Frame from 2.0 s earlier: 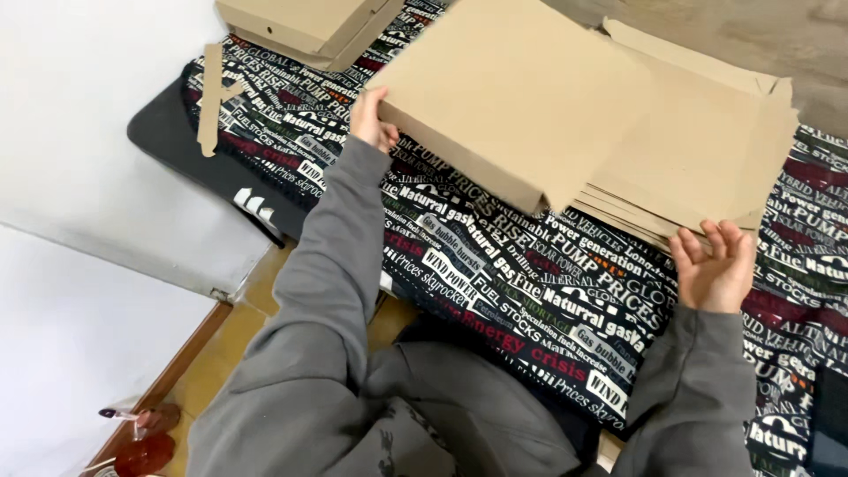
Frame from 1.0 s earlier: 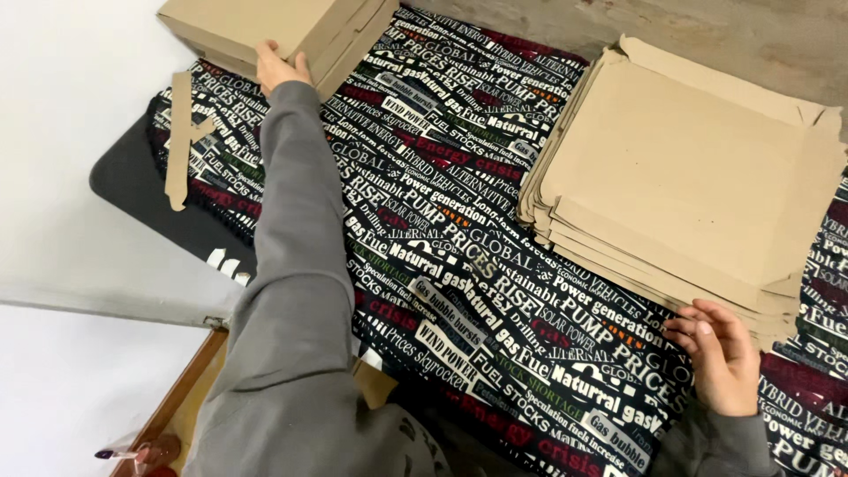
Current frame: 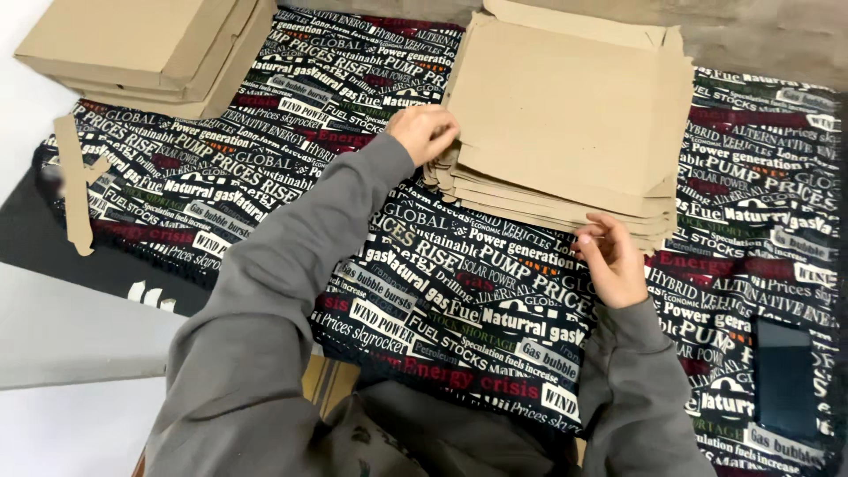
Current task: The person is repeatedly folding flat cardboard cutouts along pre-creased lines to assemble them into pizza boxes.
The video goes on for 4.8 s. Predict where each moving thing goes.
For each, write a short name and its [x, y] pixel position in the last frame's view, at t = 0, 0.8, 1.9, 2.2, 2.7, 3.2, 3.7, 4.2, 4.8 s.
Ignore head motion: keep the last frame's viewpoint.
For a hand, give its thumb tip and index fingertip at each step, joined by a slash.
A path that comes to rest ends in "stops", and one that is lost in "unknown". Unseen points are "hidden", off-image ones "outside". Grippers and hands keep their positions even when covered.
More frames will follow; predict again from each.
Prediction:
cardboard pizza box half: [567, 103] [557, 141] [553, 147] [551, 140] [476, 122] [465, 125] [522, 151] [535, 154] [534, 156]
left hand: [457, 132]/[455, 136] [459, 220]/[457, 214] [466, 225]/[459, 225] [466, 228]/[464, 216] [394, 181]/[384, 166] [457, 216]/[436, 197] [472, 260]/[468, 224] [494, 264]/[475, 264] [499, 272]/[487, 254]
right hand: [585, 238]/[592, 214] [602, 221]/[612, 224] [567, 235]/[575, 234] [568, 232]/[575, 229] [606, 231]/[608, 211] [575, 241]/[584, 208] [542, 254]/[554, 240] stops

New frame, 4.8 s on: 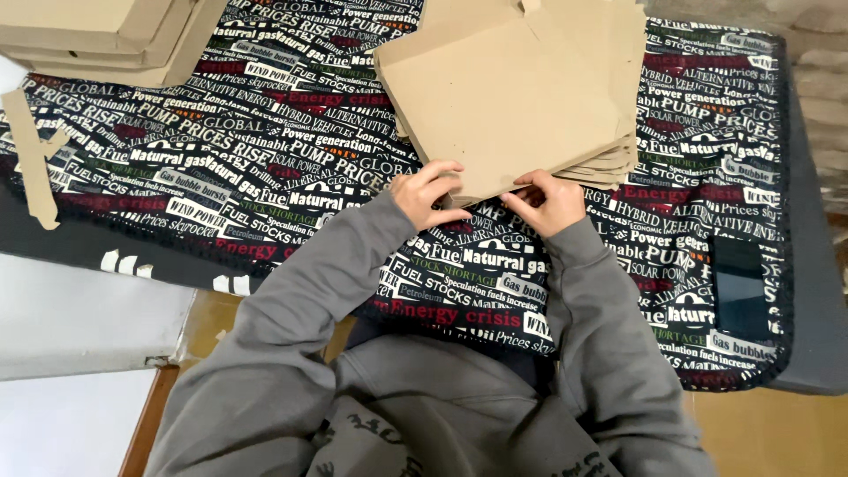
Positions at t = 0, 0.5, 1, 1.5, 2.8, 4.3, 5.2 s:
cardboard pizza box half: [497, 106] [486, 75] [517, 145] [518, 164] [281, 46] [270, 71] [270, 71]
cardboard pizza box half: [580, 71] [580, 71] [580, 71] [580, 71] [580, 71] [530, 61] [524, 92]
left hand: [470, 208]/[457, 192] [395, 142]/[387, 136] [379, 169]/[376, 159] [390, 184]/[393, 156] [299, 120]/[281, 121] [424, 80]/[422, 86] [428, 158]/[430, 152]
right hand: [509, 193]/[520, 180] [604, 151]/[608, 144] [668, 138]/[636, 126] [647, 147]/[660, 136] [598, 153]/[598, 143] [573, 161]/[580, 142] [571, 154]/[582, 155]

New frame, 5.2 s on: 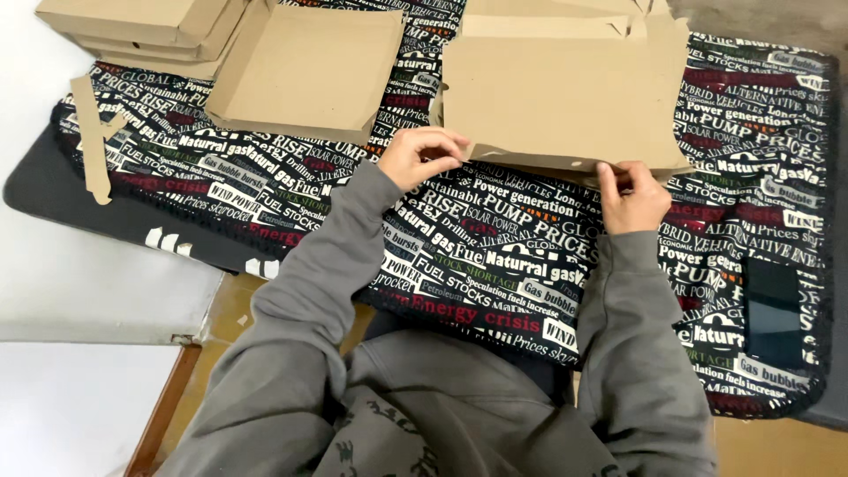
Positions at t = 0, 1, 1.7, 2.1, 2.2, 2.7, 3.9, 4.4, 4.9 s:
cardboard pizza box half: [559, 99] [560, 85] [546, 201] [542, 204] [541, 202] [544, 178] [518, 104] stops
left hand: [459, 158]/[462, 153] [440, 141]/[438, 137] [386, 227]/[385, 222] [386, 226]/[383, 220] [387, 227]/[384, 221] [398, 213]/[395, 208] [553, 227]/[535, 196] [565, 215]/[554, 212] [568, 208]/[556, 204]
right hand: [603, 164]/[614, 165] [687, 159]/[686, 152] [711, 159]/[692, 141] [711, 163]/[692, 141] [704, 163]/[681, 145] [724, 164]/[695, 145] [571, 198]/[570, 187] stops

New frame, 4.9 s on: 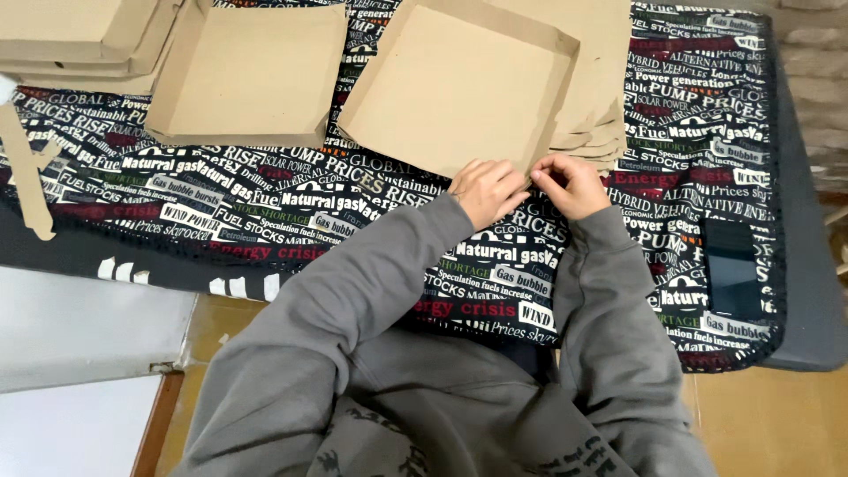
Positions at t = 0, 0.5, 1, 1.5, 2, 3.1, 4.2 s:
cardboard pizza box half: [254, 73] [254, 73] [255, 71] [421, 35] [510, 73] [484, 76] [403, 164]
cardboard pizza box half: [464, 90] [452, 94] [467, 97] [458, 136] hidden hidden hidden
left hand: [528, 191]/[516, 188] [506, 167]/[488, 140] [329, 105]/[320, 109] [286, 43]/[310, 23] [376, 102]/[378, 116] [368, 145]/[361, 125] [232, 116]/[284, 95]
right hand: [533, 175]/[533, 170] [539, 165]/[543, 161] [562, 153]/[568, 136] [606, 134]/[608, 112] [575, 138]/[584, 122] [558, 144]/[579, 123] [526, 169]/[519, 148]

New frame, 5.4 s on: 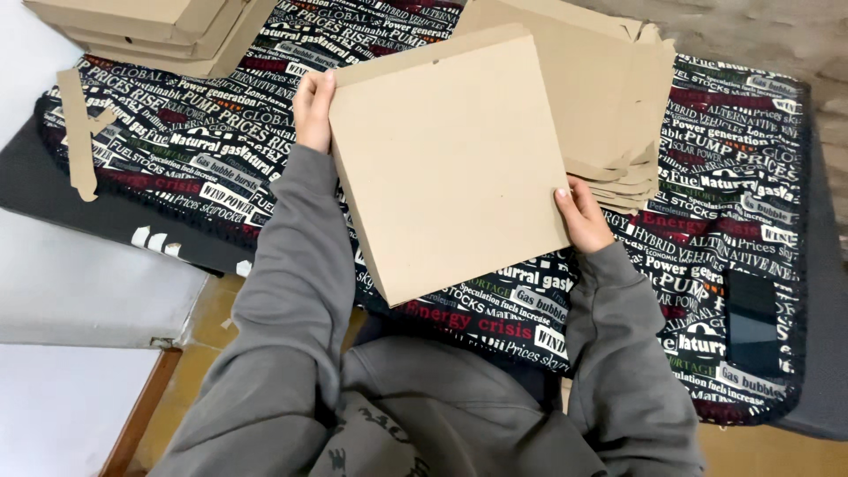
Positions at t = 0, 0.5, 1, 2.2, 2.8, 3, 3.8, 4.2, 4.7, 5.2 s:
cardboard pizza box half: [450, 166] [456, 171] [482, 147] [275, 21] outside outside outside stops
cardboard pizza box half: [596, 90] [596, 90] [596, 90] [596, 90] [596, 90] [596, 90] [542, 49] [557, 71] [554, 108] [544, 112]
left hand: [329, 74]/[331, 92] [323, 73]/[354, 85] [415, 204]/[388, 140] [193, 81]/[167, 55] [177, 9]/[103, 23] [176, 14]/[100, 12] [413, 110]/[425, 103] [441, 108]/[447, 107] [452, 155]/[451, 148] [451, 177]/[449, 152]
right hand: [561, 191]/[556, 177] [564, 190]/[564, 168] [587, 182]/[586, 167] [547, 197]/[535, 182] [538, 208]/[529, 190] [535, 215]/[527, 193] [540, 212]/[541, 186] [581, 181]/[595, 161] [589, 179]/[599, 181] [563, 188]/[577, 180]

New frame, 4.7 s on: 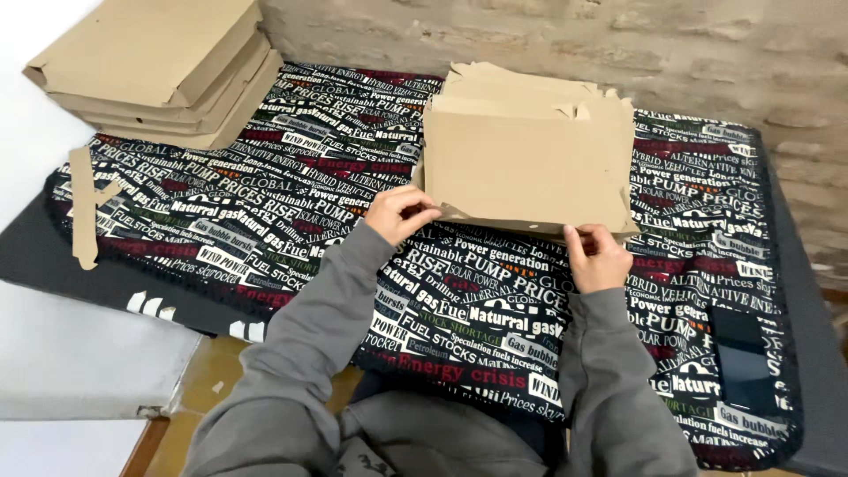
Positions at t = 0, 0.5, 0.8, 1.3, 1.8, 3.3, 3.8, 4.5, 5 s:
cardboard pizza box half: [527, 166] [522, 169] [506, 158] [440, 151] [496, 165] [507, 143] [478, 170] stops
left hand: [438, 209]/[437, 203] [439, 229]/[436, 206] [409, 200]/[405, 189] [441, 230]/[445, 215] [460, 254]/[447, 230] [425, 204]/[421, 198] [380, 196]/[373, 179] [481, 276]/[469, 273] [479, 282]/[469, 279]
right hand: [569, 225]/[579, 227] [546, 235]/[558, 226] [594, 221]/[612, 206] [540, 240]/[538, 221] [510, 250]/[516, 230] [564, 225]/[562, 214] [556, 240]/[547, 214] [505, 258]/[513, 242] [509, 259]/[520, 246]

